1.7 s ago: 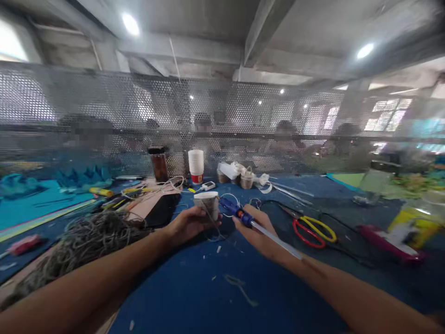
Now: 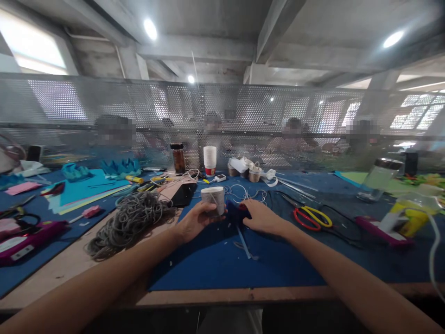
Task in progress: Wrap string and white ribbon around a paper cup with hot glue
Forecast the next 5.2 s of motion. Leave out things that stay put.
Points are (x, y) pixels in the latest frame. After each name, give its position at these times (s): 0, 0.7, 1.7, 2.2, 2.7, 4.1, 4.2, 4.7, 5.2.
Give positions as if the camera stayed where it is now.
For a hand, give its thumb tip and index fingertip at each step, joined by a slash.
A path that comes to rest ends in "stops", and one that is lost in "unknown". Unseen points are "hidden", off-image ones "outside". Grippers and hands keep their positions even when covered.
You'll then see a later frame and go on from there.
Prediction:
strand of grey string: (236, 192) (223, 201) (229, 196) stops
right hand: (247, 217)/(240, 207) (224, 206)/(225, 205) (230, 195)/(233, 199) stops

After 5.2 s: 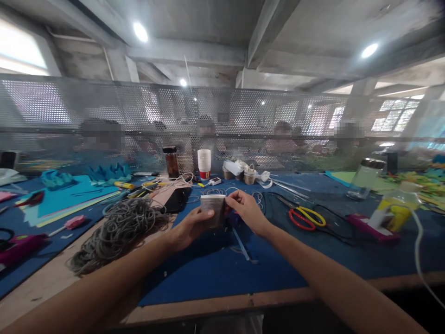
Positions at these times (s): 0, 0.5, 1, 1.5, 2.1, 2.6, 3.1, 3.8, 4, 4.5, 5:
string-wrapped paper cup: (213, 210) (212, 207) (211, 208) (211, 208) (213, 209) (212, 210) (209, 207) (206, 202) stops
blue hot glue gun: (231, 222) (231, 222) (231, 222) (231, 222) (231, 222) (231, 222) (233, 215) (239, 195) (247, 187) (236, 208) (235, 210)
left hand: (215, 212)/(225, 206) (220, 212)/(223, 204) (220, 213)/(221, 205) (220, 212)/(222, 206) (219, 213)/(224, 210) (214, 211)/(223, 205) (209, 209)/(218, 202) (204, 204)/(214, 200) (206, 205)/(215, 200) (211, 207)/(214, 199) (211, 207)/(213, 200)
right hand: (225, 198)/(228, 201) (221, 199)/(224, 203) (221, 201)/(224, 204) (222, 202)/(226, 205) (224, 201)/(228, 203) (224, 204)/(225, 205) (240, 213)/(237, 209) (248, 201)/(244, 194) (246, 194)/(246, 189) (234, 216)/(236, 214) (235, 218)/(235, 213)

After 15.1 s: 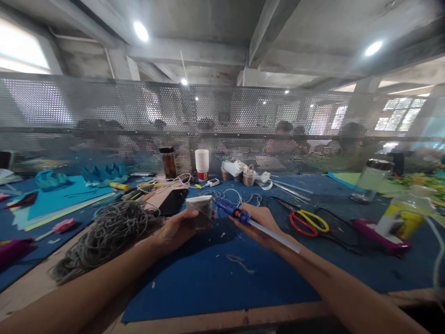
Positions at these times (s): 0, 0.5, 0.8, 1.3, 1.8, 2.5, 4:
blue hot glue gun: (233, 211) (233, 212) (233, 211) (232, 210) (233, 211) (233, 218) (227, 225)
strand of grey string: (232, 196) (232, 196) (232, 196) (232, 196) (232, 196) (232, 196) (221, 205)
left hand: (199, 211)/(209, 206) (198, 212)/(210, 207) (196, 212)/(208, 207) (194, 212)/(208, 205) (196, 212)/(208, 207) (199, 208)/(206, 205) (209, 215)/(216, 207)
right hand: (235, 220)/(239, 220) (234, 221)/(238, 221) (234, 221)/(238, 221) (234, 221)/(239, 221) (234, 221)/(239, 221) (239, 225)/(237, 214) (220, 207)/(222, 209)

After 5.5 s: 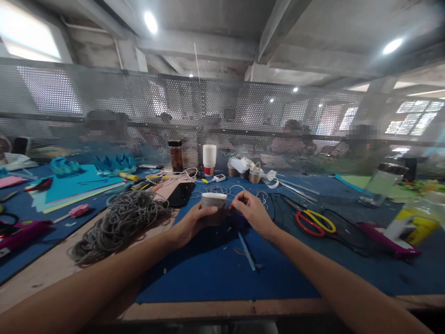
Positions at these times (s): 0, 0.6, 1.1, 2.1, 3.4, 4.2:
left hand: (219, 208)/(226, 201) (217, 208)/(226, 202) (217, 210)/(226, 202) (217, 213)/(227, 205) (226, 216)/(227, 202) (225, 216)/(228, 209)

